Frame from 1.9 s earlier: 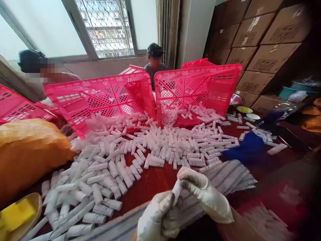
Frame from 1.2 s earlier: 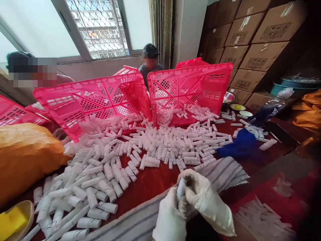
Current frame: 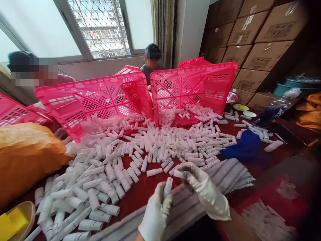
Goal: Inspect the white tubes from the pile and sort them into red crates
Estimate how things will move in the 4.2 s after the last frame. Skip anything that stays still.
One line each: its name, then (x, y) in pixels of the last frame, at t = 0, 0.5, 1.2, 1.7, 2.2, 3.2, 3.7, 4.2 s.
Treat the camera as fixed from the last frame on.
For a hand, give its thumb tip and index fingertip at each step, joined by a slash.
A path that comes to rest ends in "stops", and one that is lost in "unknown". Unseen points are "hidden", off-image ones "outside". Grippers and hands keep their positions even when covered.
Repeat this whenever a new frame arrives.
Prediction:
white tube: (168, 186) (174, 192) (178, 186) (178, 194) hidden hidden hidden hidden
white tube: (154, 172) (154, 172) (154, 172) (154, 172) (160, 188) (172, 187) (174, 183) (174, 184)
left hand: (171, 192)/(170, 183) (174, 196)/(173, 191) (182, 194)/(183, 193) (180, 197)/(185, 205) (157, 193)/(159, 187) (174, 192)/(173, 187) (171, 192)/(167, 182) (174, 189)/(171, 184)
right hand: (182, 170)/(178, 169) (182, 177)/(177, 174) (181, 175)/(183, 172) (180, 185)/(179, 191) (196, 175)/(190, 170) (177, 173)/(170, 173) (177, 170)/(180, 180) (179, 173)/(178, 180)

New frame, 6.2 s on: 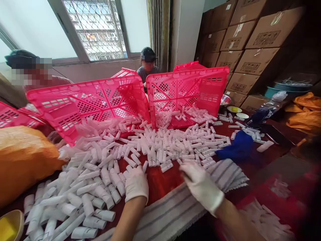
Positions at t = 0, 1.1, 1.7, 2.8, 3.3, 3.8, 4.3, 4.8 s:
white tube: hidden (170, 183) (172, 190) (179, 194) hidden hidden hidden hidden
white tube: hidden hidden hidden hidden hidden (148, 172) (161, 177) (168, 180)
left hand: (143, 173)/(145, 170) (167, 192)/(166, 189) (169, 193)/(174, 200) (180, 200)/(187, 210) (131, 178)/(138, 175) (147, 175)/(149, 167) (159, 181)/(160, 175) (164, 191)/(160, 183)
right hand: (187, 173)/(182, 172) (177, 171)/(179, 171) (174, 179)/(176, 183) (183, 197)/(179, 193) (194, 175)/(184, 174) (174, 170)/(175, 164) (177, 162)/(180, 163) (175, 167)/(175, 168)

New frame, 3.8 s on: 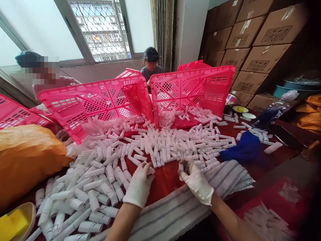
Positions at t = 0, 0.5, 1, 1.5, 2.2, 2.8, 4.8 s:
white tube: (151, 171) (164, 177) (171, 180) (173, 186) hidden hidden hidden
left hand: (150, 174)/(152, 166) (162, 180)/(163, 174) (167, 190)/(163, 183) (171, 189)/(169, 196) (142, 171)/(151, 163) (169, 190)/(170, 184) (151, 174)/(149, 169)
right hand: (177, 170)/(179, 164) (181, 162)/(184, 163) (179, 167)/(179, 168) (180, 177)/(179, 181) unknown

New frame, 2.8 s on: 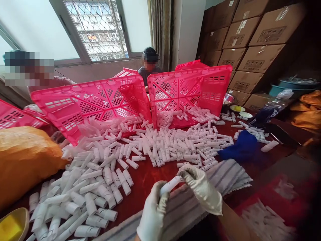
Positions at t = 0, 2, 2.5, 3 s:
long white tube: hidden (155, 177) (155, 175) (139, 177)
left hand: (168, 191)/(168, 185) (149, 174)/(147, 170) (143, 182)/(144, 177) (131, 187)/(133, 192)
right hand: (180, 170)/(180, 177) (171, 171)/(176, 168) (170, 174)/(174, 171) (169, 169)/(174, 169)

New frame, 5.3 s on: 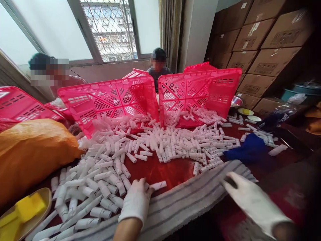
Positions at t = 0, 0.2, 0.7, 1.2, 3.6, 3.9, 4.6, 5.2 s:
white tube: (158, 185) (147, 180) (171, 179) (171, 184) hidden hidden hidden hidden
white tube: hidden hidden hidden hidden (186, 181) (181, 183) (186, 184) (198, 186)
left hand: (148, 190)/(146, 181) (148, 181)/(147, 173) (168, 184)/(167, 182) (165, 186)/(172, 198) unknown

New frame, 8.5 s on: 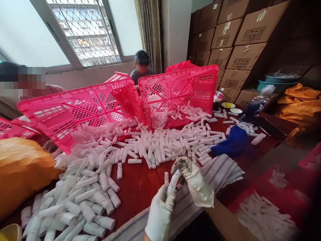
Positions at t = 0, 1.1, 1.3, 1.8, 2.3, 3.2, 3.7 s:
white tube: (174, 182) (172, 189) (173, 187) (173, 192) (175, 198) (177, 192) hidden
left hand: (176, 187)/(176, 181) (173, 193)/(174, 192) (174, 191)/(172, 187) (174, 192)/(179, 195) unknown
right hand: (177, 161)/(177, 164) (173, 177)/(176, 183) (174, 176)/(177, 181) (175, 179)/(173, 179) (177, 179)/(179, 184) (182, 191)/(178, 187) (179, 183)/(176, 175)

